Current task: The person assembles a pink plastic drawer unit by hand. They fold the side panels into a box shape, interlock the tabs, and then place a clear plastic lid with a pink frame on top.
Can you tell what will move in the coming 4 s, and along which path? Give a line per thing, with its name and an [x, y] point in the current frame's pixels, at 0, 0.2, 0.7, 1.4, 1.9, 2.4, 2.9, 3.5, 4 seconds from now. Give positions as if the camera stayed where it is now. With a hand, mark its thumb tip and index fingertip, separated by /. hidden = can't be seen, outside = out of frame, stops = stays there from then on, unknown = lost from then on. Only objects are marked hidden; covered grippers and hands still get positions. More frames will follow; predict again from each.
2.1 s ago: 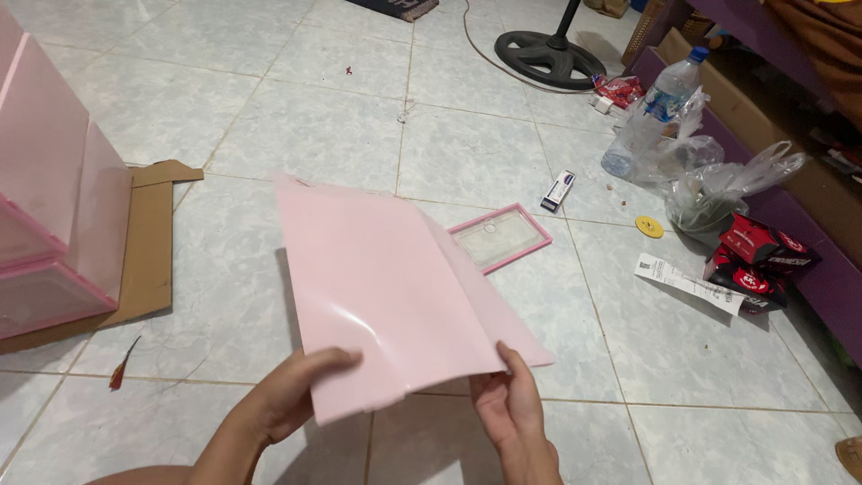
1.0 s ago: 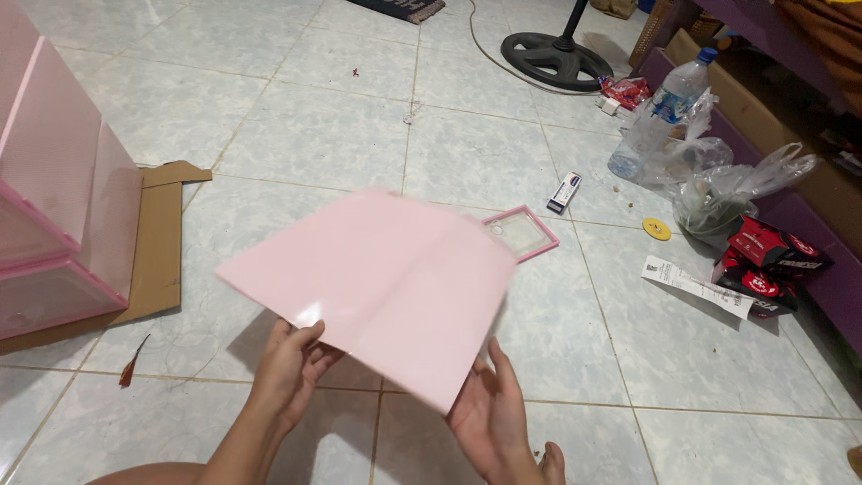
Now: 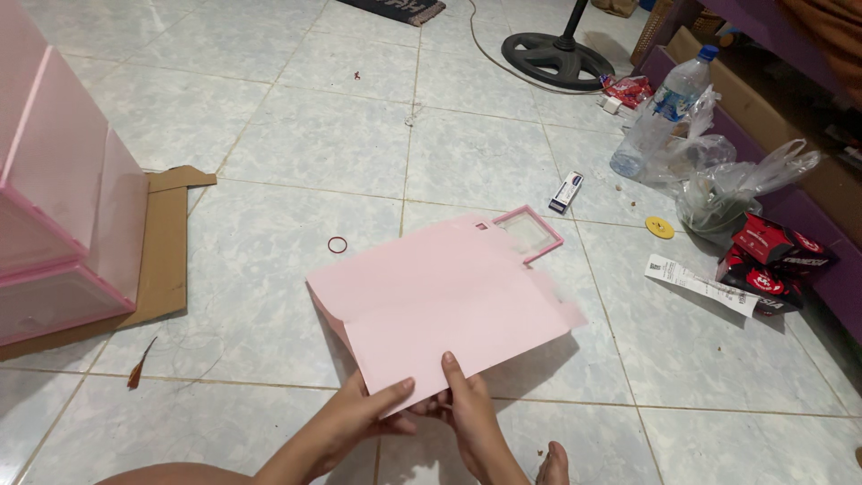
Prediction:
pink plastic folding box: [434, 304] [430, 301] [429, 303] [411, 312] [384, 305] [352, 300] [346, 306] [373, 310] [407, 312]
left hand: [412, 374]/[407, 374] [402, 370]/[402, 370] [399, 359]/[396, 368] [380, 350]/[387, 377] [343, 330]/[344, 365] [362, 335]/[365, 360] [369, 338]/[374, 362] [338, 325]/[361, 352] [336, 324]/[347, 339]
right hand: [449, 352]/[433, 383] [417, 367]/[405, 396] [468, 347]/[457, 371] [446, 355]/[431, 375] [488, 345]/[462, 359] [470, 350]/[445, 362] [497, 348]/[465, 349] [484, 354]/[469, 357] [475, 348]/[465, 357]

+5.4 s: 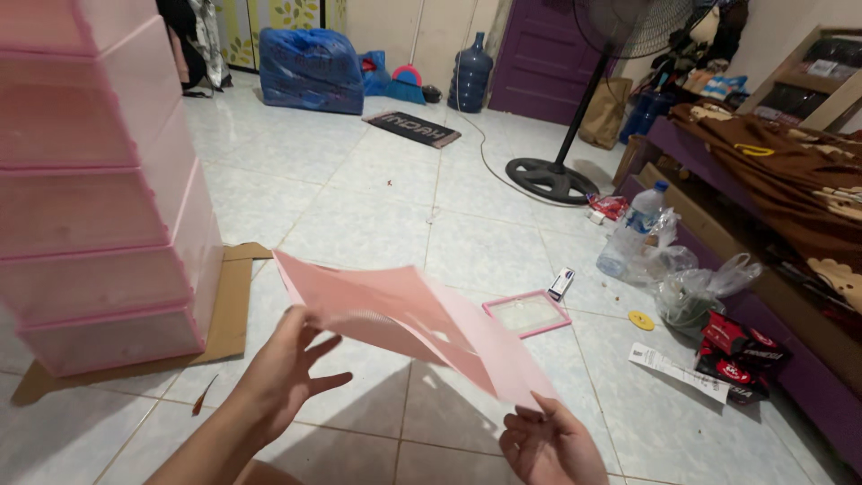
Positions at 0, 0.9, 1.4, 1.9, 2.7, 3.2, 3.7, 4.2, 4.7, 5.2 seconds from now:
pink plastic folding box: [411, 323] [429, 359] [420, 327] [384, 311] [477, 275] [495, 295] [494, 245] [464, 233] [465, 298] [447, 335]
left hand: [310, 308]/[329, 313] [355, 309]/[348, 294] [319, 285]/[320, 243] [296, 223]/[292, 159] [402, 184]/[411, 110] [353, 217]/[368, 187] [404, 258]/[371, 233] [332, 193]/[320, 197] [405, 269]/[417, 272] [395, 296]/[385, 279]
right hand: [539, 392]/[529, 396] [517, 363]/[556, 319] [522, 334]/[528, 286] [573, 295]/[548, 282] [539, 307]/[474, 296] [608, 280]/[557, 280] [553, 314]/[583, 256] [556, 355]/[574, 269] [514, 331]/[541, 296] [510, 352]/[549, 314]

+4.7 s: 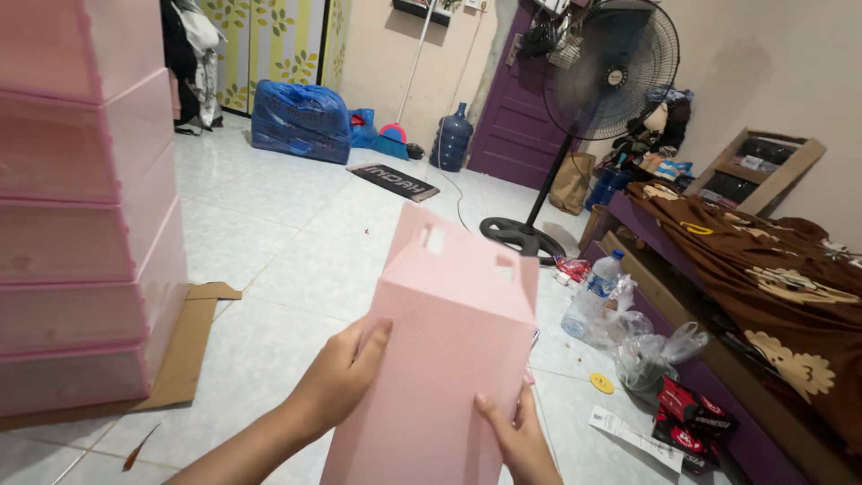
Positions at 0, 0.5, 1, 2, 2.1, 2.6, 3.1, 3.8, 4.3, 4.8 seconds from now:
pink plastic folding box: [438, 357] [418, 393] [414, 401] [406, 409] [405, 405] [405, 408] [408, 407] [399, 412] stops
left hand: [384, 327]/[394, 330] [372, 353]/[363, 334] [373, 367]/[365, 319] [345, 388]/[341, 329] [338, 394]/[353, 331] [345, 407]/[367, 354] [327, 344]/[330, 348] [325, 366]/[330, 341] [354, 400]/[359, 344] [367, 433]/[363, 384]
right hand: [482, 393]/[509, 359] [477, 414]/[516, 377] [492, 393]/[501, 352] [461, 413]/[512, 381] [465, 416]/[500, 363] [469, 423]/[453, 387] [513, 398]/[514, 380] [430, 391]/[429, 355] [434, 407]/[443, 357] [470, 390]/[488, 351]

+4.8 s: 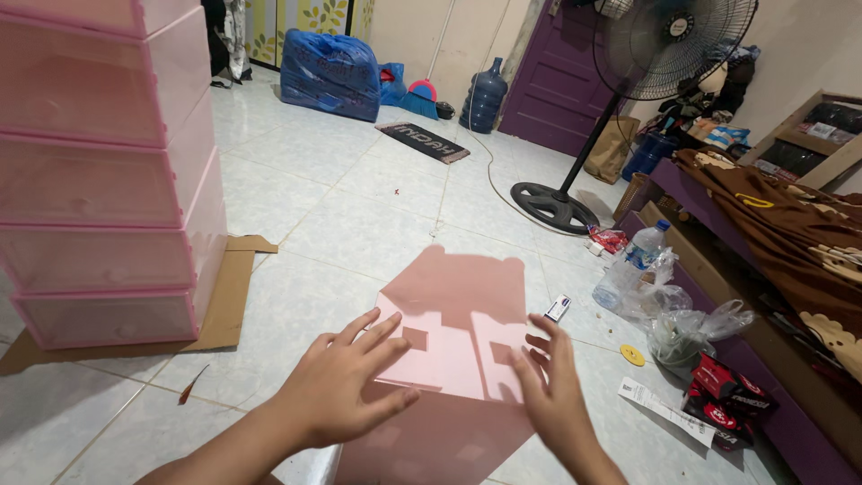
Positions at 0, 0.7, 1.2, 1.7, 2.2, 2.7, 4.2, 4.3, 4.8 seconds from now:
pink plastic folding box: [442, 375] [447, 390] [450, 391] [451, 391] [450, 393] [455, 395] [458, 409] [458, 410] [453, 416]
left hand: [408, 391]/[402, 343] [400, 367]/[402, 343] [411, 336]/[395, 299] [426, 354]/[421, 320] [426, 336]/[421, 321] [434, 309]/[427, 314] [430, 314]/[423, 344] [428, 313]/[419, 348] [429, 347]/[424, 357]
right hand: [513, 355]/[532, 316] [509, 319]/[498, 317] [495, 362]/[500, 324] [496, 361]/[496, 338] [504, 337]/[498, 329] [517, 311]/[515, 320] [516, 336]/[515, 346] [512, 337]/[513, 349] [512, 375]/[503, 364]

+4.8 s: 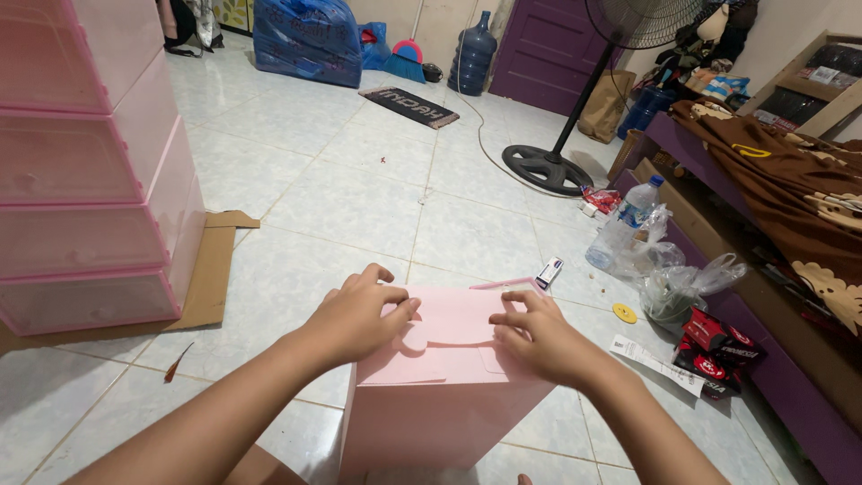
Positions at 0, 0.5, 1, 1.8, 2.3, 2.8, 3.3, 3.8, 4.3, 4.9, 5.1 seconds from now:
left hand: [415, 310]/[410, 321] [416, 333]/[410, 320] [428, 339]/[409, 312] [400, 332]/[401, 321] [417, 340]/[404, 314] [414, 345]/[401, 312] [411, 343]/[395, 320] [411, 351]/[397, 319] [407, 341]/[390, 323] [379, 304]/[381, 326] [380, 302]/[382, 327]
right hand: [500, 335]/[492, 325] [495, 341]/[495, 318] [517, 342]/[493, 317] [502, 348]/[499, 328] [493, 346]/[490, 315] [499, 357]/[493, 320] [489, 357]/[492, 328] [490, 348]/[487, 323] [481, 353]/[490, 317] [411, 335]/[404, 321] [410, 352]/[400, 334]

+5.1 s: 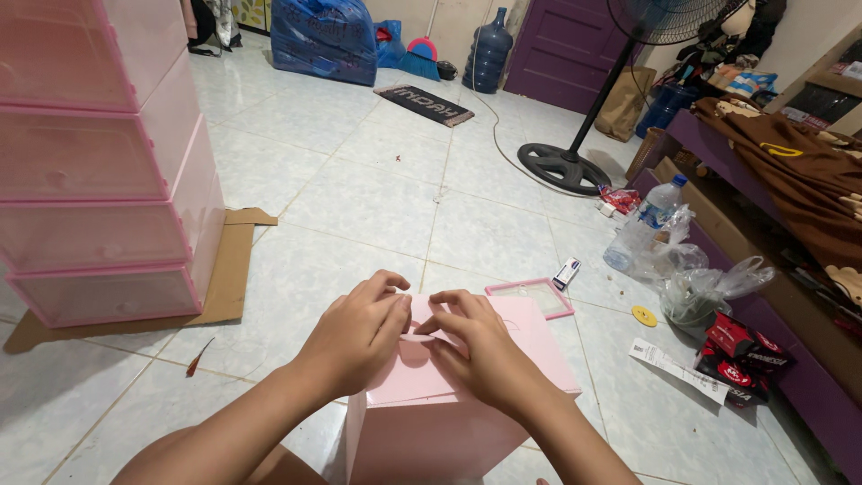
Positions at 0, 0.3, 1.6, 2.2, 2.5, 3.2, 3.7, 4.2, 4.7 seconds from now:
pink plastic folding box: [451, 388] [451, 390] [459, 384] [455, 378] [457, 375] [466, 335] [485, 318] [486, 289] [475, 345]
left hand: [402, 303]/[403, 328] [412, 322]/[409, 312] [419, 356]/[434, 313] [418, 348]/[439, 313] [418, 335]/[437, 310] [405, 304]/[374, 265] [428, 309]/[400, 237] [415, 321]/[383, 209] [427, 299]/[388, 269]
right hand: [431, 353]/[421, 335] [429, 364]/[424, 331] [510, 360]/[497, 311] [510, 351]/[487, 314] [519, 324]/[509, 291] [535, 318]/[549, 297] [561, 317]/[590, 290] [542, 341]/[603, 285] [544, 328]/[579, 309]

